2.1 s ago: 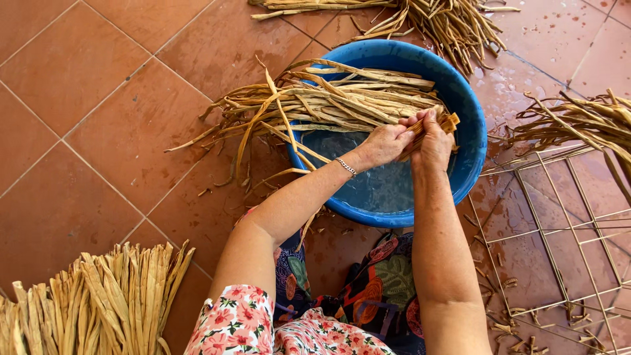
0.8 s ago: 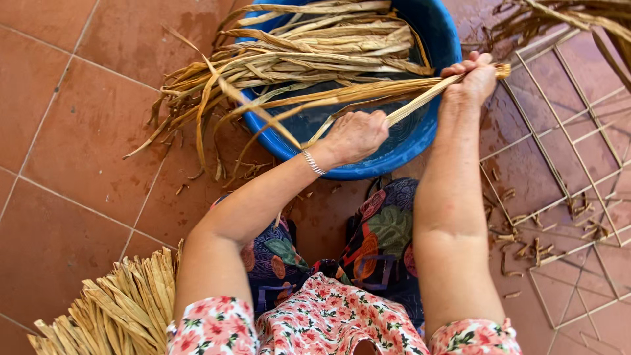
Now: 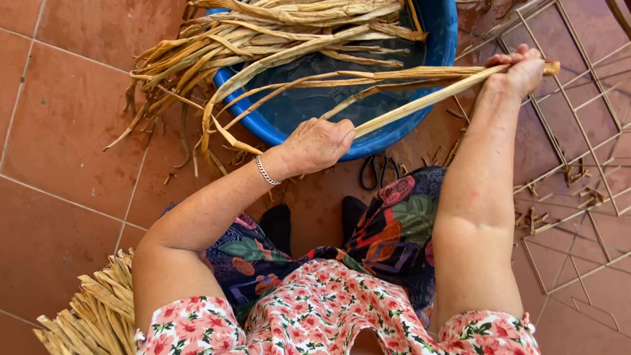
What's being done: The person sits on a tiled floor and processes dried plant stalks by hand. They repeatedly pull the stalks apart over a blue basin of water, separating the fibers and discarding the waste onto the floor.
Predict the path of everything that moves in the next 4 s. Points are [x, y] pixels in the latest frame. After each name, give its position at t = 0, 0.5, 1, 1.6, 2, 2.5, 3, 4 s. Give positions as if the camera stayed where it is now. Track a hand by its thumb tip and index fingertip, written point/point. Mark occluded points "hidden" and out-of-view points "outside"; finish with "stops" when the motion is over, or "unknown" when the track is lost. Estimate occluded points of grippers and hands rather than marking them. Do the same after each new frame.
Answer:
small bunch of dried stalks: [399, 81] [402, 91] [402, 82] [326, 123] [332, 106] [333, 90] [333, 93] [362, 93]
left hand: [350, 136]/[340, 138] [261, 115]/[258, 123] [242, 108]/[245, 105] [312, 150]/[303, 125] [316, 51]/[318, 45] [354, 41]/[355, 28] [357, 18]/[354, 24] [369, 39]/[365, 58]
right hand: [531, 47]/[531, 46] [602, 52]/[584, 49] [630, 34]/[599, 33] [346, 111]/[343, 105] [376, 55]/[369, 62] [378, 5]/[380, 5] outside outside

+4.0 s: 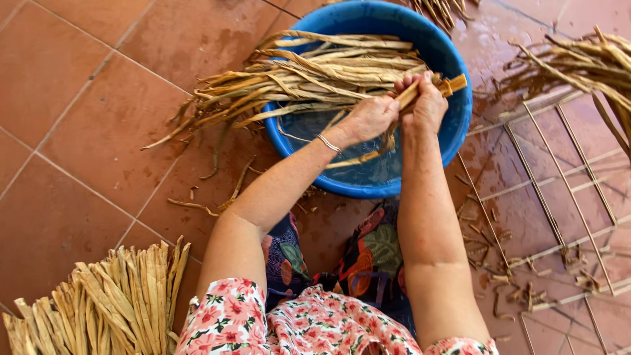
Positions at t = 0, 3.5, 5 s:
small bunch of dried stalks: [383, 146] [477, 176] outside
left hand: [397, 102]/[391, 118] [357, 174]/[361, 171] [300, 141]/[306, 129]
right hand: [431, 70]/[421, 76] outside outside

